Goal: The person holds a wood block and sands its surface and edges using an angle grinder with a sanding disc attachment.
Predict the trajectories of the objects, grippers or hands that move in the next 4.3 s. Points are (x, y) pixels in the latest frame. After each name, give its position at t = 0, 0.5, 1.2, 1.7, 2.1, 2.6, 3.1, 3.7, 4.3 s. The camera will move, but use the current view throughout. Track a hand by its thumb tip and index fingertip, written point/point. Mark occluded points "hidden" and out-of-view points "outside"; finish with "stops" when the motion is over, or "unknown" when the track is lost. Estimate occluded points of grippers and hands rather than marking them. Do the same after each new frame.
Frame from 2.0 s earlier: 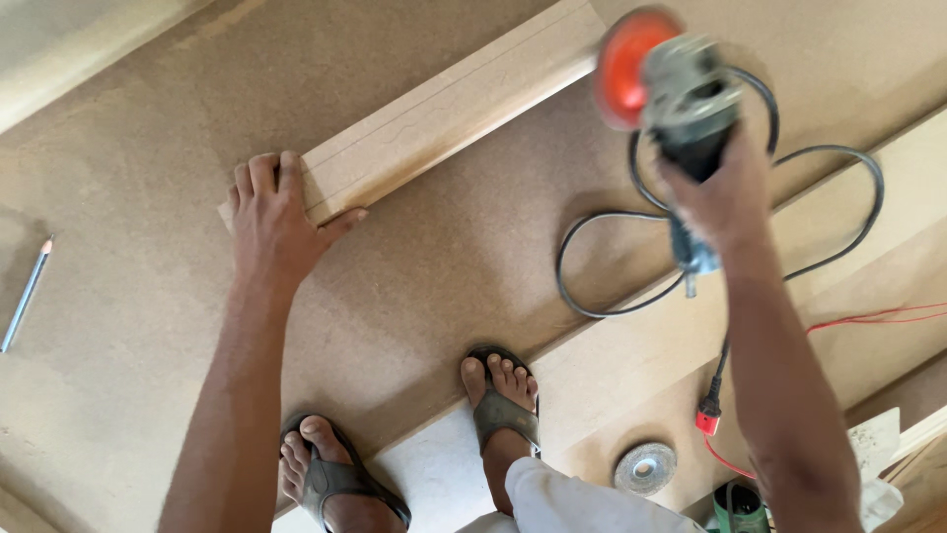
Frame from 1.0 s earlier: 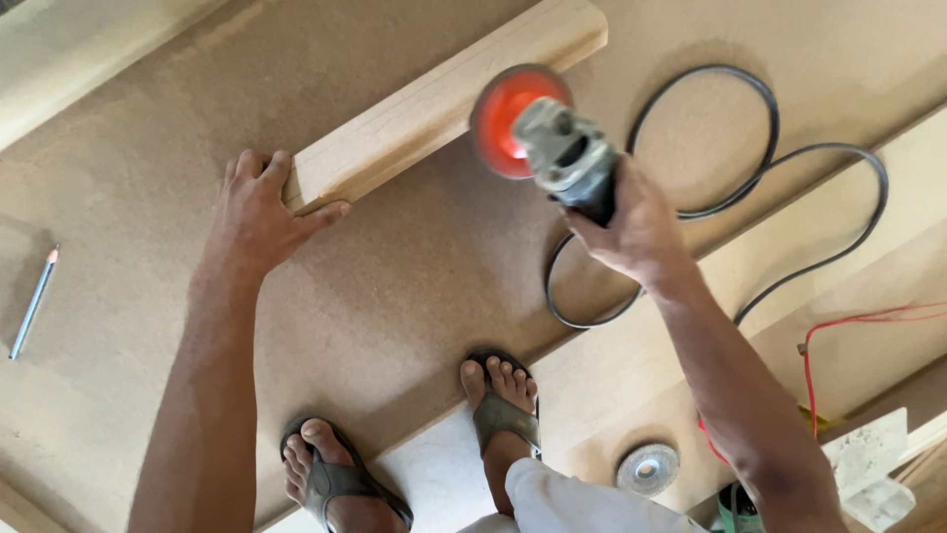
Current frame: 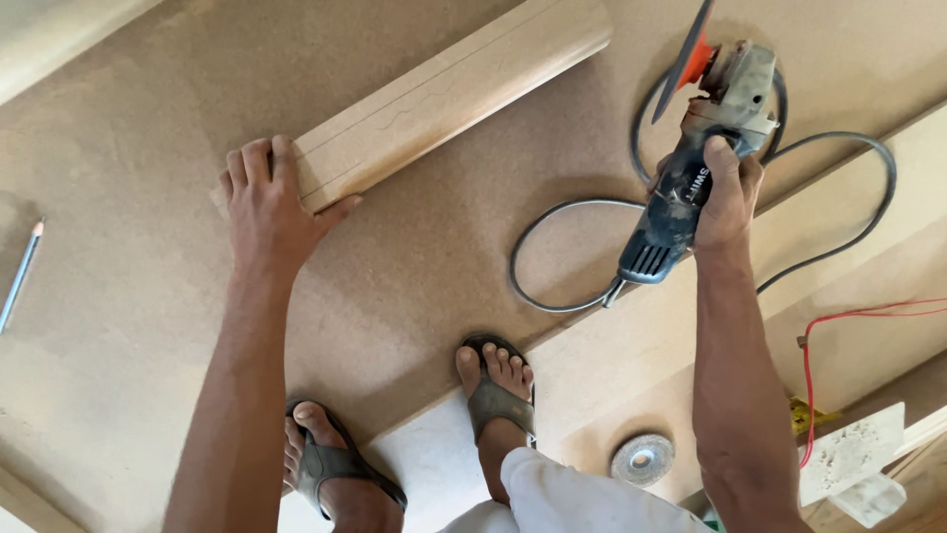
long pale wood block: (414, 114) (411, 111) (412, 113) (406, 113) (404, 116) (405, 111) (393, 137) (379, 149) (393, 126)
corded angle grinder with orange sanding disc: (706, 155) (708, 166) (571, 178) (665, 130) (673, 125) (679, 121) (697, 131) (661, 146) (670, 144)
left hand: (355, 208)/(281, 143) (354, 211)/(279, 146) (354, 208)/(277, 142) (353, 208)/(279, 139) (355, 212)/(282, 146) (356, 211)/(283, 147) (359, 214)/(289, 145) (466, 142)/(417, 61) (322, 227)/(244, 157)
right hand: (707, 141)/(684, 140) (723, 158)/(699, 144) (561, 213)/(592, 165) (633, 166)/(679, 120) (649, 156)/(697, 103) (651, 153)/(697, 108) (698, 134)/(675, 114) (705, 148)/(637, 140) (720, 154)/(648, 135)

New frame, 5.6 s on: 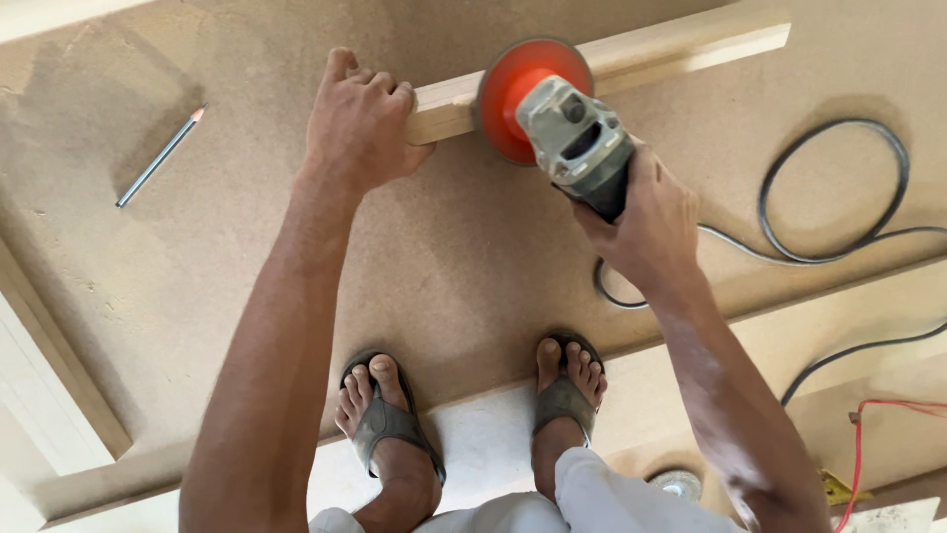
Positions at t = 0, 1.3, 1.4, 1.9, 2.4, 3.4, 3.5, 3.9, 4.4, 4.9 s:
long pale wood block: (584, 74) (561, 79) (555, 81) (558, 79) (548, 88) (562, 81) (557, 82) (554, 83) stops
corded angle grinder with orange sanding disc: (589, 166) (752, 156) (671, 167) (673, 168) (614, 185) (831, 152) (883, 148) (836, 179) (653, 191) (802, 158)
left hand: (428, 133)/(402, 102) (422, 142)/(398, 87) (422, 141)/(396, 87) (428, 140)/(403, 82) (424, 143)/(405, 96) (426, 142)/(410, 93) (425, 145)/(412, 93) (428, 142)/(409, 89) stops
right hand: (577, 203)/(624, 141) (709, 180)/(760, 137) (641, 197)/(686, 154) (651, 202)/(696, 158) (607, 215)/(633, 174) (777, 173)/(843, 132) (831, 163)/(891, 131) (848, 163)/(828, 157) (642, 227)/(674, 185) (752, 183)/(807, 149)

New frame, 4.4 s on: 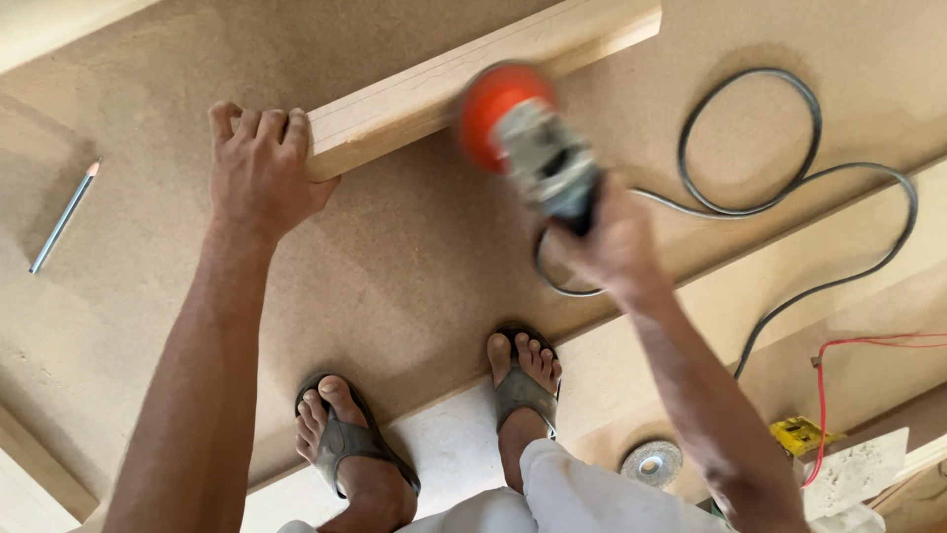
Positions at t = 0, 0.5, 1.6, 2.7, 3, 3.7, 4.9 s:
long pale wood block: (448, 86) (445, 90) (456, 103) (449, 103) (455, 98) (443, 111) (410, 123)
corded angle grinder with orange sanding disc: (558, 181) (699, 124) (549, 178) (663, 189) (612, 173) (540, 181) (712, 148)
left hand: (336, 165)/(299, 118) (332, 171)/(297, 121) (336, 177)/(303, 121) (369, 200)/(300, 115) (362, 204)/(300, 111) (352, 203)/(295, 116) (333, 223)/(268, 143)
right hand: (554, 217)/(576, 171) (657, 156)/(704, 114) (537, 215)/(579, 173) (677, 190)/(647, 187) (588, 197)/(611, 167) (516, 213)/(551, 174) (708, 150)/(701, 133)

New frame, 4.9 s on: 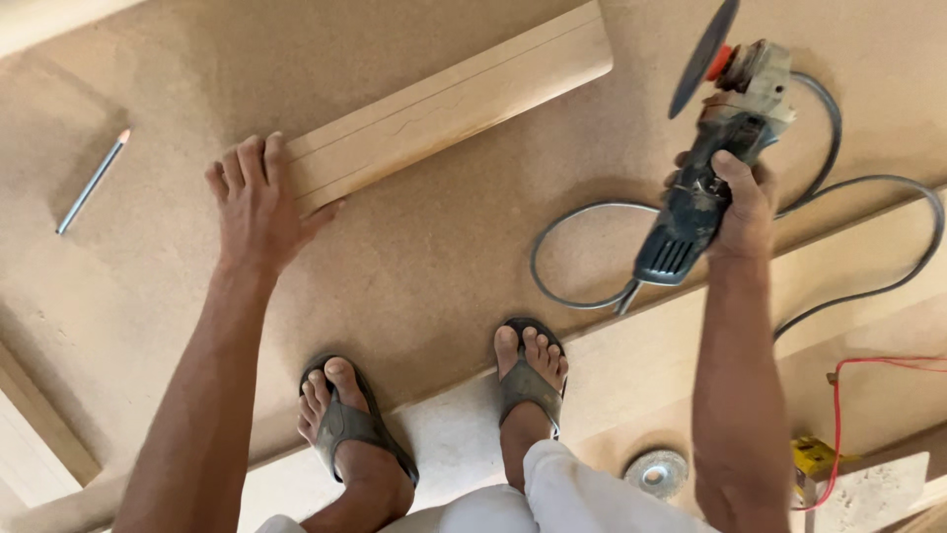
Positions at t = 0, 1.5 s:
long pale wood block: (422, 118) (400, 147)
corded angle grinder with orange sanding disc: (718, 155) (691, 175)
left hand: (342, 213)/(282, 132) (559, 105)/(520, 36)
right hand: (714, 157)/(708, 140) (729, 179)/(652, 163)

